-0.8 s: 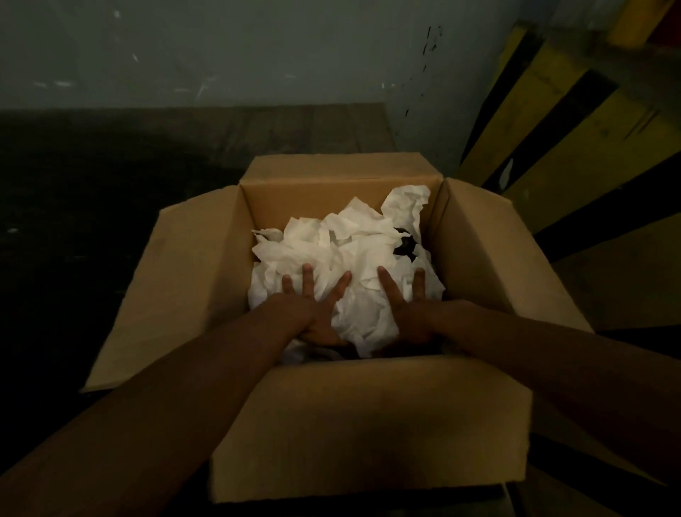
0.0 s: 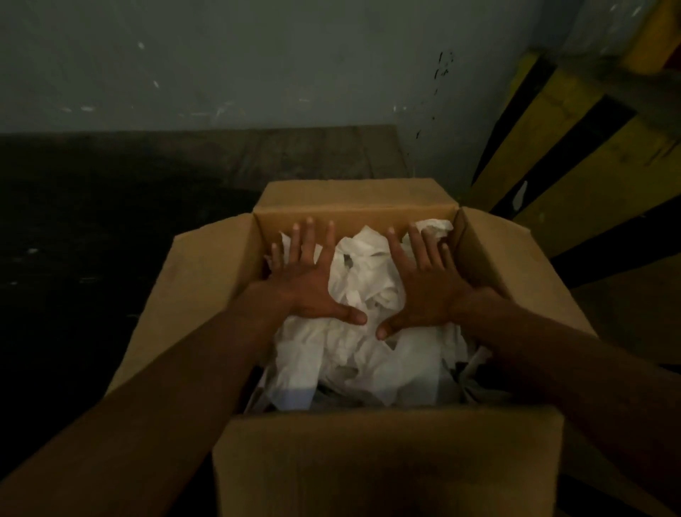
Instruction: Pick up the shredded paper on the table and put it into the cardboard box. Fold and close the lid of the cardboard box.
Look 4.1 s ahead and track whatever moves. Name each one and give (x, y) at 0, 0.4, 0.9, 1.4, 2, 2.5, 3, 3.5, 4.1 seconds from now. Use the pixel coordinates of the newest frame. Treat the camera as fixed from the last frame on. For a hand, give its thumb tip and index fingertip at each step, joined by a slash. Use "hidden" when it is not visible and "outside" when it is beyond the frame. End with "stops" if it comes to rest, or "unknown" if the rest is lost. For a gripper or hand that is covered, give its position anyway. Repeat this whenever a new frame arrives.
brown cardboard box: (362, 346) (362, 346) (362, 346) (362, 346) (362, 346) (372, 348) (371, 361) (368, 364) (378, 351)
bunch of white shredded paper: (362, 320) (360, 319) (361, 319) (347, 319) (361, 326) stops
left hand: (366, 317)/(332, 221) (360, 321)/(332, 258) (359, 307)/(335, 246) (340, 381)/(330, 274) (381, 329)/(347, 257) (463, 414)/(433, 341) (469, 416)/(439, 350) (425, 410)/(393, 333) (218, 406)/(122, 386)
right hand: (372, 332)/(389, 229) (363, 329)/(378, 255) (377, 318)/(386, 250) (379, 377)/(400, 281) (435, 299)/(464, 245) (569, 347)/(565, 337) (593, 375)/(621, 371) (517, 418)/(495, 364) (340, 400)/(374, 342)

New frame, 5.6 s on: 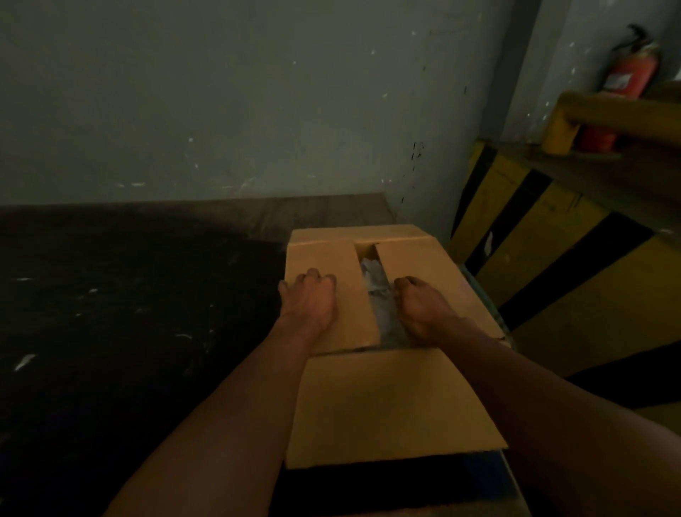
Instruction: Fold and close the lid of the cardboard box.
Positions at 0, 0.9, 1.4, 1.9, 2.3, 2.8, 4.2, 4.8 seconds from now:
brown cardboard box: (383, 325) (379, 301) (384, 320) (383, 334) (386, 332) (391, 351) (428, 367) (389, 318)
left hand: (334, 292)/(333, 285) (330, 254)/(281, 203) (292, 254)/(296, 239) (320, 288)/(316, 289) (334, 297)/(323, 270) (355, 357)/(335, 321) (388, 342)/(389, 303) (367, 276)/(355, 237)
right hand: (397, 296)/(397, 293) (421, 233)/(441, 200) (449, 250)/(449, 227) (426, 280)/(433, 281) (416, 286)/(432, 265) (436, 350)/(446, 328) (475, 345)/(462, 290) (401, 275)/(415, 235)

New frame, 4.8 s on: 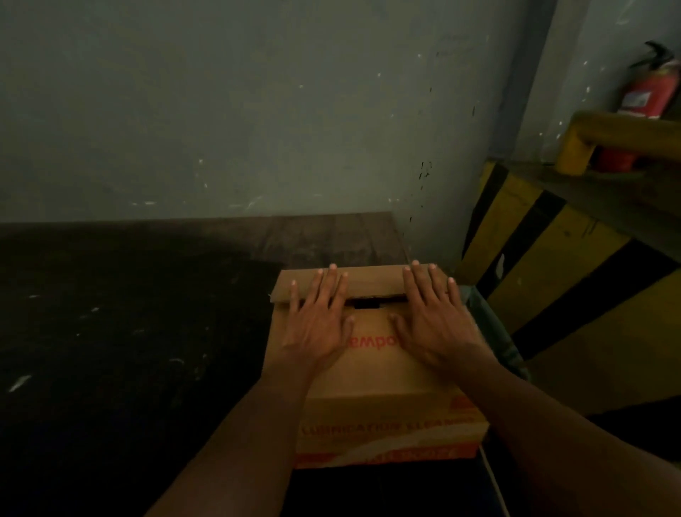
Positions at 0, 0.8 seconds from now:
left hand: (355, 310)/(343, 268) (357, 324)/(338, 297)
right hand: (392, 310)/(408, 266) (381, 328)/(399, 298)

